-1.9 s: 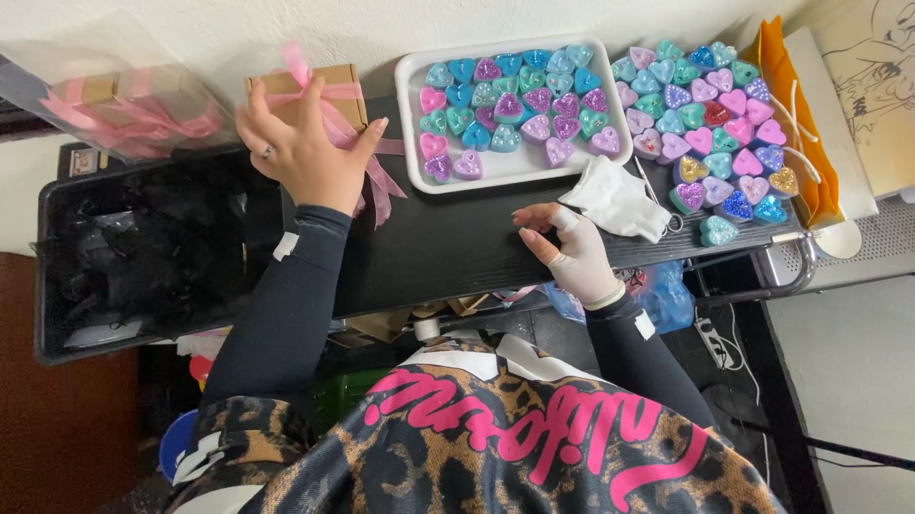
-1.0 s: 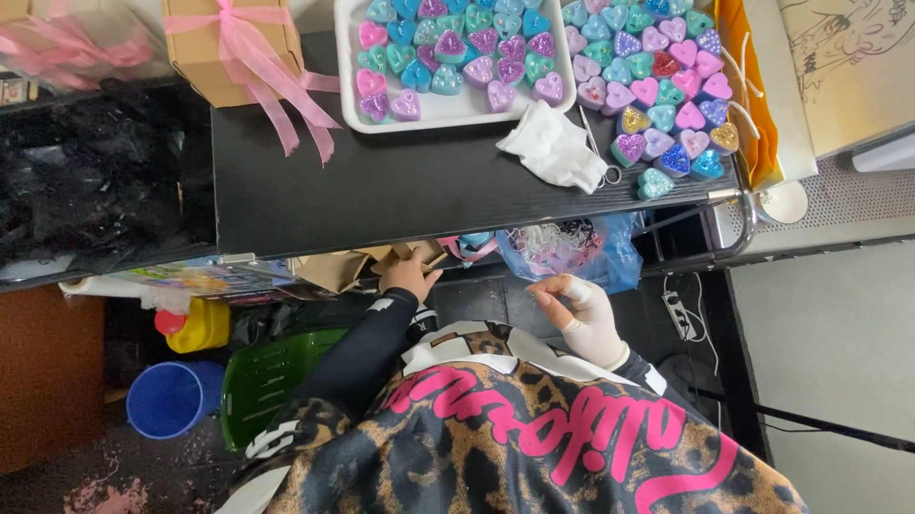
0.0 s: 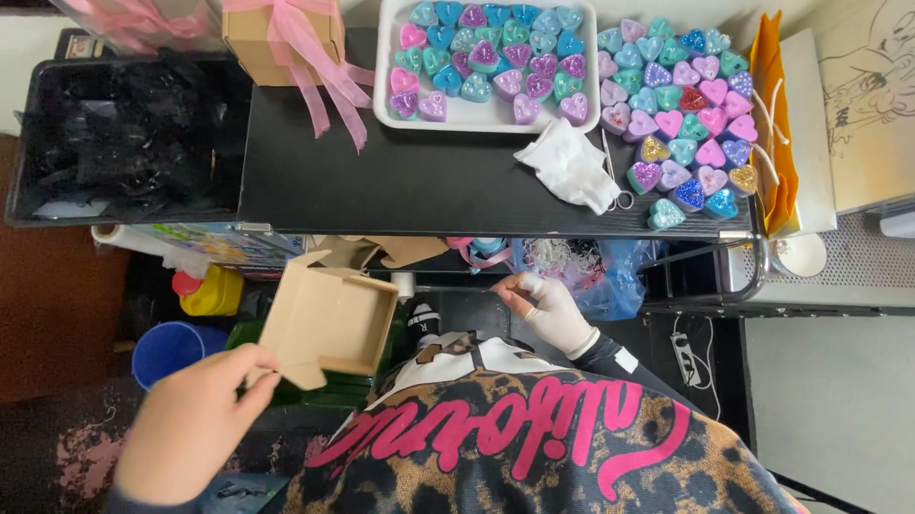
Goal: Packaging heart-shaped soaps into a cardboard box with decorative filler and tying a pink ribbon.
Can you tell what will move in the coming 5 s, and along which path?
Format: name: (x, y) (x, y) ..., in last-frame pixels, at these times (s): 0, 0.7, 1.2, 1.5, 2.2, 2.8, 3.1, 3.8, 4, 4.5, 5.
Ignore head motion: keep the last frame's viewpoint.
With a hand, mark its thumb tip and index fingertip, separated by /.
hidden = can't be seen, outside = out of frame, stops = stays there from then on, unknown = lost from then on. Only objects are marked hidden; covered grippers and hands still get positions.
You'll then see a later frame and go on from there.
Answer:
open brown cardboard box: (329, 323) (463, 159) (448, 91) stops
bunch of black and white shredded paper: hidden hidden hidden hidden (549, 264) (547, 249) (566, 248) (575, 250) (574, 249) (564, 250) (555, 260)
left hand: (281, 379)/(272, 362) (409, 97)/(433, 91) (405, 130)/(413, 126) (454, 252)/(462, 241) (551, 245)/(555, 254) (533, 246)/(536, 247) (555, 230)/(565, 242) (552, 218)/(568, 219) (540, 217)/(557, 211) (530, 245)/(548, 227) (569, 232)/(568, 230)
right hand: (505, 297)/(499, 291) (552, 280)/(549, 280) (561, 252)/(568, 243) (574, 250)/(576, 245) (552, 278)/(552, 263) (558, 250)/(564, 236) (565, 263)/(570, 242) (605, 245)/(598, 237) (609, 246)/(600, 236) (576, 241)/(595, 227) (566, 264)/(570, 258)

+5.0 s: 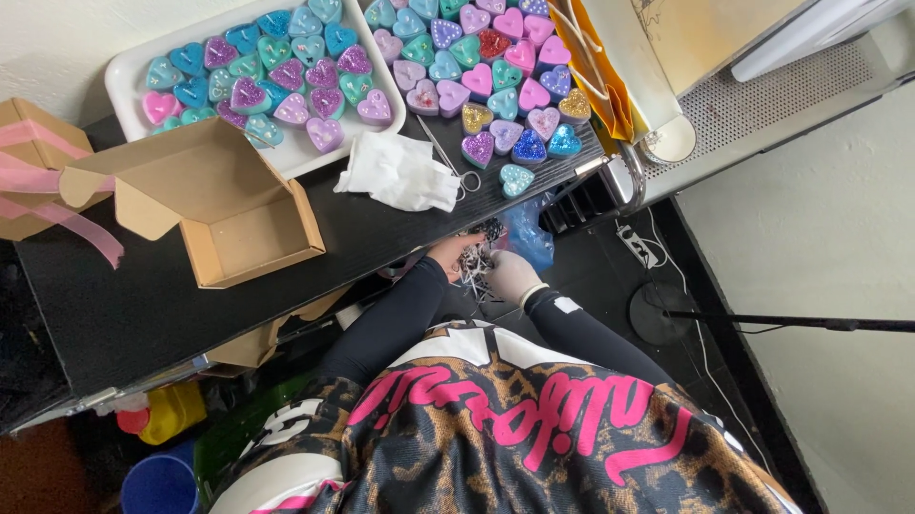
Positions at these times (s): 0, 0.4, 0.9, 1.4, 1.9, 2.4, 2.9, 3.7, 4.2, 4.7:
bunch of black and white shredded paper: (476, 268) (476, 284) (488, 269) (564, 274) (511, 332) (411, 347) (341, 325) (255, 287) (276, 316) (271, 252)
left hand: (478, 233)/(477, 230) (467, 232)/(467, 235) (465, 246)/(468, 238) (454, 245)/(461, 246) (472, 265)/(521, 285) (422, 336)/(439, 310) (315, 306)/(324, 283) (149, 301)/(235, 216) (291, 272)/(350, 243) (159, 209)/(187, 156)
right hand: (484, 272)/(487, 263) (482, 284)/(476, 273) (496, 253)/(485, 259) (587, 269)/(564, 255) (502, 347)/(493, 315) (443, 376)/(415, 344) (363, 347)/(366, 291) (303, 329)/(260, 292) (263, 293)/(196, 265) (322, 343)/(281, 325)

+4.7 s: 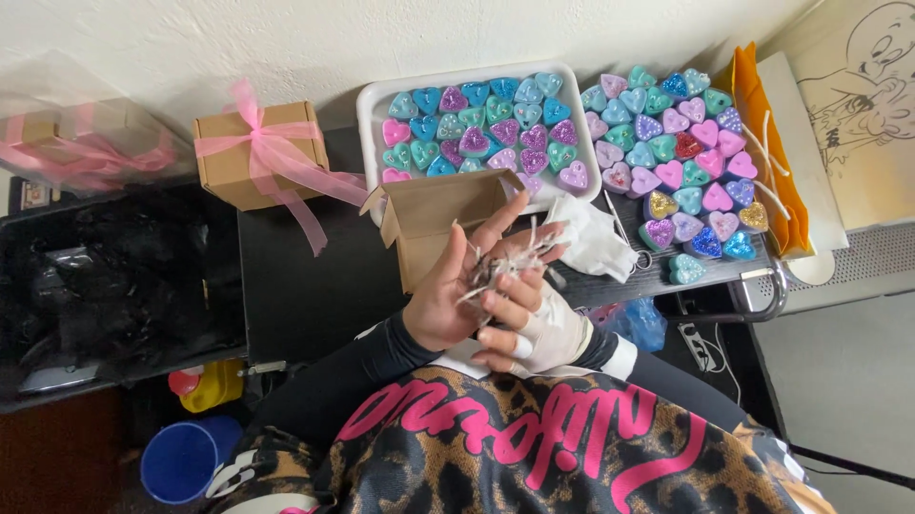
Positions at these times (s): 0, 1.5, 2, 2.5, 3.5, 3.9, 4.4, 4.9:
open brown cardboard box: (440, 223) (440, 223) (440, 223) (450, 229) (493, 236) (490, 226) (493, 219) (490, 218)
bunch of black and white shredded paper: (505, 270) (489, 279) (462, 257) (455, 248) (496, 252) stops
left hand: (454, 217)/(524, 190) (454, 247)/(498, 206) (467, 267)/(463, 222) (468, 280)/(450, 264) (459, 281)/(452, 280) (499, 315)/(496, 290) (495, 299)/(485, 268) (496, 299)/(492, 263)
right hand: (478, 354)/(477, 331) (483, 359)/(477, 316) (488, 298)/(505, 235) (498, 291)/(491, 276) (505, 296)/(491, 266) (503, 292)/(495, 268) (503, 298)/(494, 262) (511, 290)/(508, 259)

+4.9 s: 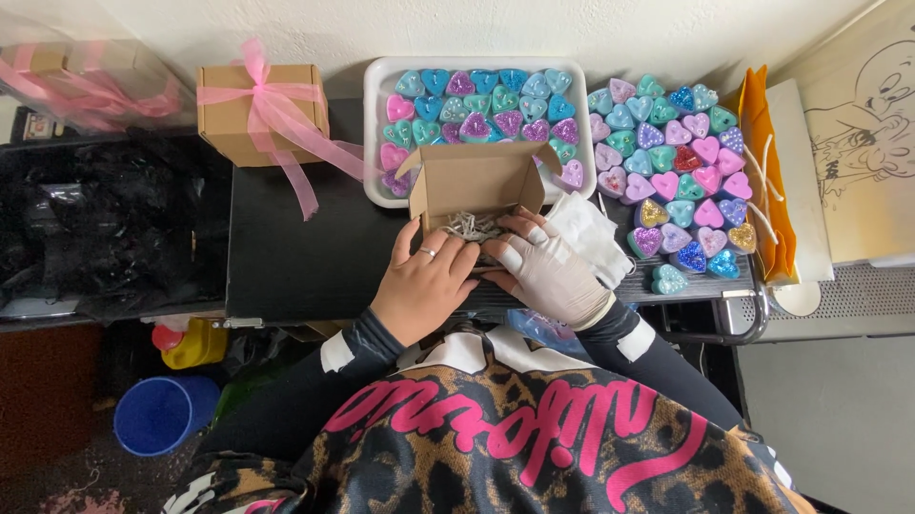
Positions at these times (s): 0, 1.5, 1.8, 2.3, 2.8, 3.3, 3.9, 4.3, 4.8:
left hand: (473, 285)/(472, 247) (470, 284)/(456, 247) (469, 277)/(469, 248) (484, 289)/(477, 254) (468, 285)/(448, 257) (474, 283)/(463, 255) (465, 282)/(454, 248) (463, 280)/(455, 254) (463, 278)/(464, 247)

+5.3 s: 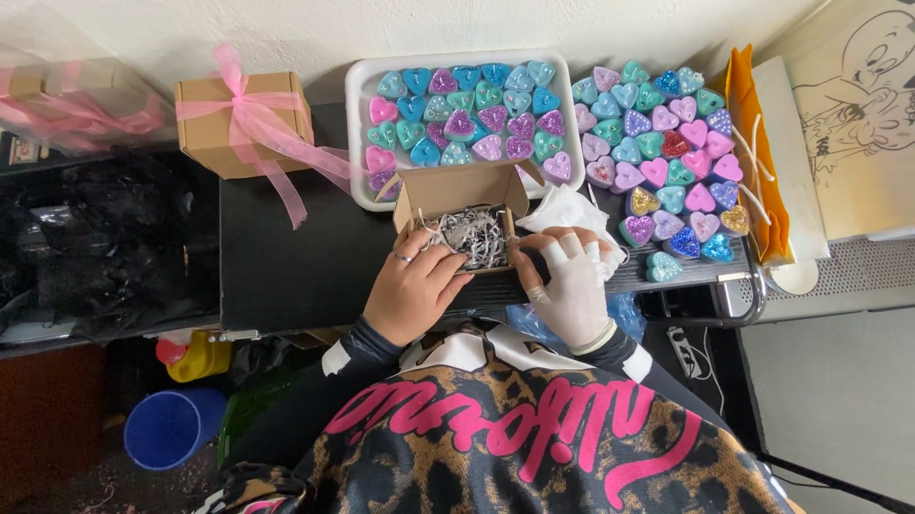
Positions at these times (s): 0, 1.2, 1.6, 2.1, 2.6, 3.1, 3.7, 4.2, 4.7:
bunch of black and white shredded paper: (469, 238) (462, 237) (463, 239) (456, 246) (455, 252) stops
left hand: (468, 279)/(464, 259) (465, 283)/(452, 271) (448, 277)/(402, 258) (449, 291)/(372, 205) (456, 297)/(375, 210) (458, 296)/(379, 214) (456, 302)/(379, 216) (456, 298)/(382, 215) (455, 298)/(389, 214)
right hand: (517, 260)/(525, 243) (485, 292)/(488, 266) (494, 276)/(530, 237) (471, 296)/(486, 255) (464, 291)/(485, 221) (458, 295)/(481, 231) (431, 325)/(433, 275) (432, 320)/(424, 243) (434, 313)/(436, 263)

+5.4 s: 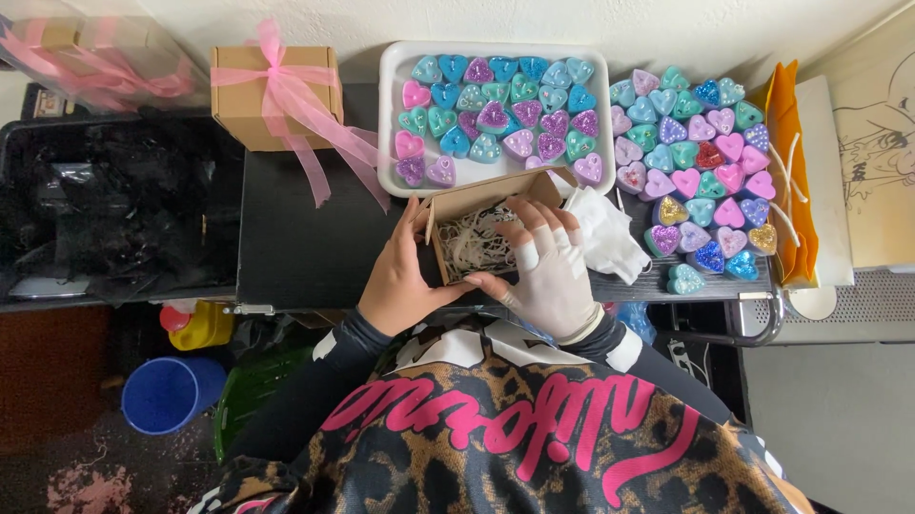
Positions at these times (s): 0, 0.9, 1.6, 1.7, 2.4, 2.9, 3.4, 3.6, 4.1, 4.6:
open brown cardboard box: (483, 227) (447, 229) (374, 223) stops
bunch of black and white shredded paper: (476, 243) (384, 240) stops
white cloth wipe: (605, 234) (582, 222) (536, 240) (488, 235) stops
lilac heart-shaped soap: hidden (541, 173) (541, 173) (541, 173) (562, 197) (580, 244) (546, 245) stops
purple glitter heart-shaped soap: (549, 147) (549, 147) (549, 147) (549, 147) (549, 147) (549, 147) (549, 147) (549, 147) (546, 144) (584, 243)
left hand: (472, 286)/(409, 195) (440, 290)/(367, 196) (374, 285)/(254, 215) (375, 281)/(258, 224) (379, 285)/(262, 239) (378, 282)/(275, 233) (379, 282)/(273, 241) (380, 282)/(274, 238) (377, 281)/(286, 224) (380, 280)/(278, 234)
right hand: (469, 280)/(501, 220) (549, 253)/(560, 240) (528, 260)/(541, 245) (543, 226)/(569, 212) (551, 207)/(585, 193) (570, 256)/(599, 241) (560, 211)/(578, 198) (552, 160)/(563, 147) (552, 140)/(558, 138) (594, 245)/(594, 236)

